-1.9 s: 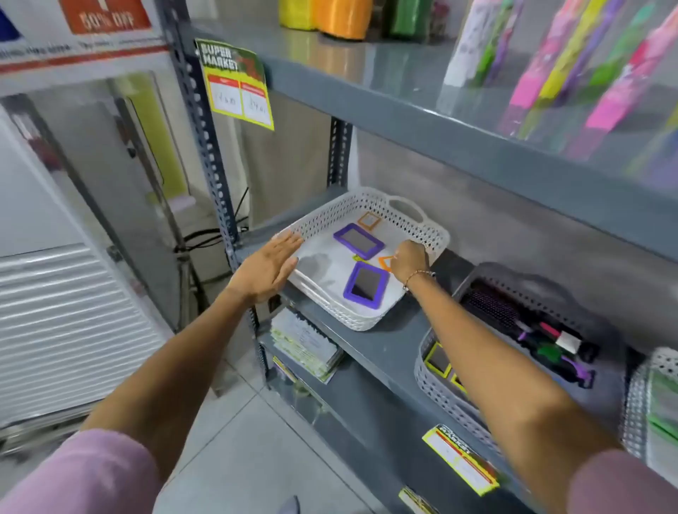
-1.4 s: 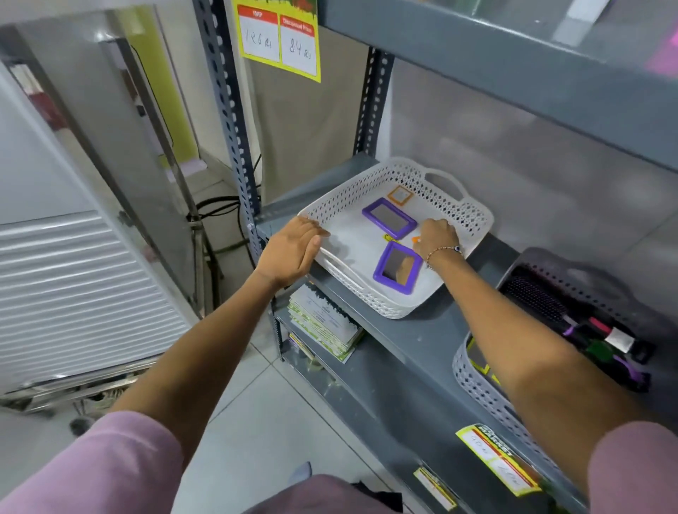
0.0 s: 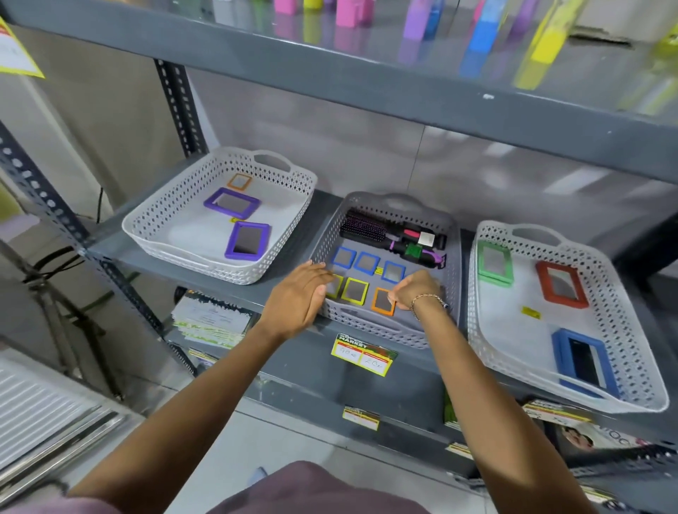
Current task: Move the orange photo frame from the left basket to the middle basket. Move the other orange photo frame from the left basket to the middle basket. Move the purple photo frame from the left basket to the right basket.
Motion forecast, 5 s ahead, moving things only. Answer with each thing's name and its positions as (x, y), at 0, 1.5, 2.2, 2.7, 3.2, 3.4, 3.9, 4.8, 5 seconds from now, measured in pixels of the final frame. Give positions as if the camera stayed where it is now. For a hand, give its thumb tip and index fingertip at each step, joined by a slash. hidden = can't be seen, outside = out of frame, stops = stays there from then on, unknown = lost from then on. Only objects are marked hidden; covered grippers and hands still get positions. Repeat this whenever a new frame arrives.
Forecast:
small orange photo frame: (239, 181) (237, 183) (289, 185) (418, 291) (419, 313) (416, 313) (415, 312) stops
left hand: (322, 284)/(331, 280) (141, 218)/(161, 220) (199, 218)/(213, 212) (336, 299)/(342, 284) (333, 298)/(339, 289) (334, 297)/(339, 289) (241, 248)/(248, 226) (145, 225)/(164, 227) (146, 224)/(164, 225)
right hand: (392, 298)/(395, 299) (235, 183)/(255, 176) (294, 189)/(301, 177) (429, 288)/(425, 279) (427, 301)/(426, 294) (425, 302)/(426, 298) (316, 224)/(317, 229) (249, 247)/(275, 201) (251, 230)/(260, 208)

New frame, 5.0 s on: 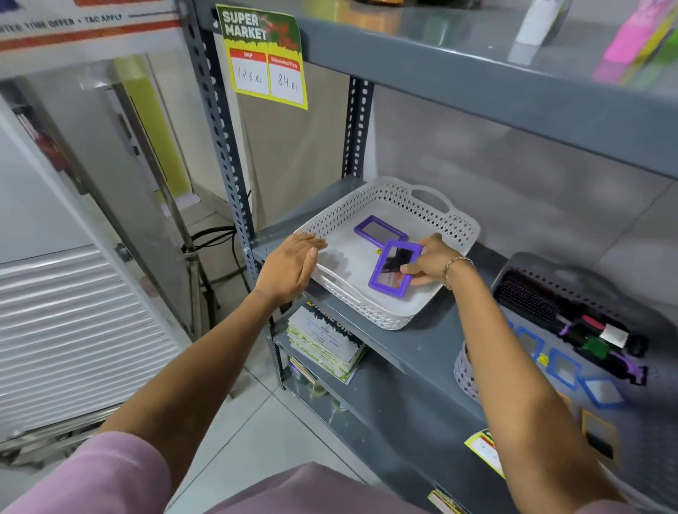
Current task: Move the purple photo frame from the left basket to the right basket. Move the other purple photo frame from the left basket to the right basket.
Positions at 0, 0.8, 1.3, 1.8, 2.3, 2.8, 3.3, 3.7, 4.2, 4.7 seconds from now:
purple photo frame: (395, 268) outside outside outside outside stops
purple photo frame: (380, 232) (380, 232) (380, 232) (380, 232) (380, 232) (378, 234) (382, 235) (420, 231) outside outside
left hand: (315, 246)/(324, 247) (675, 488)/(668, 445) (677, 506)/(647, 452) outside/(653, 458) (494, 310)/(476, 279) (313, 247)/(317, 233) (316, 247)/(325, 253) (359, 233)/(371, 231) (648, 444)/(657, 420) outside/(665, 471)
right hand: (402, 271)/(414, 249) outside outside outside (630, 311)/(608, 312) (395, 239)/(398, 235) (369, 251)/(398, 227) (417, 235)/(419, 233) outside outside

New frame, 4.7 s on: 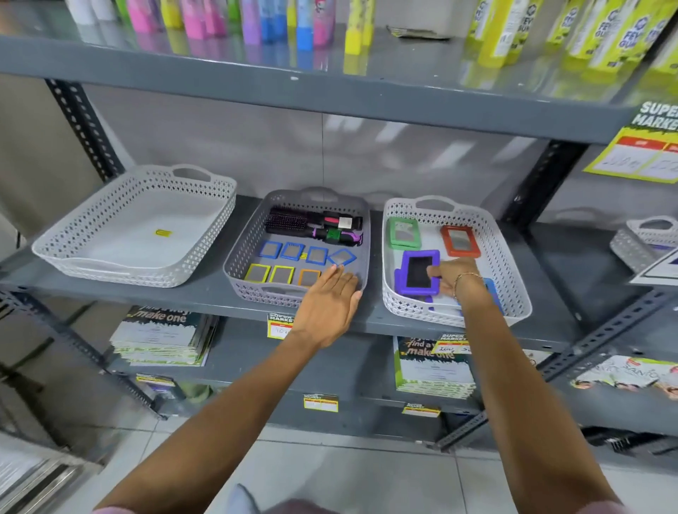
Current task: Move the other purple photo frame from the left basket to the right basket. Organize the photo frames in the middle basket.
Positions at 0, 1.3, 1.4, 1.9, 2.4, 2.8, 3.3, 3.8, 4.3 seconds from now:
purple photo frame: (420, 272) (411, 284) stops
left hand: (357, 291)/(351, 277) (313, 267)/(313, 255) (278, 258)/(281, 246) (244, 271)/(255, 270) (244, 271)/(254, 272) (244, 271)/(253, 272) (245, 268)/(254, 272) (243, 268)/(257, 257) (223, 246)/(235, 243)
right hand: (424, 273)/(435, 271) (413, 239)/(420, 236) (395, 226)/(397, 220) (351, 245)/(352, 247) (343, 263)/(347, 256) (339, 244)/(341, 250) (335, 287)/(336, 281) (328, 279)/(338, 264) (365, 264)/(372, 262)

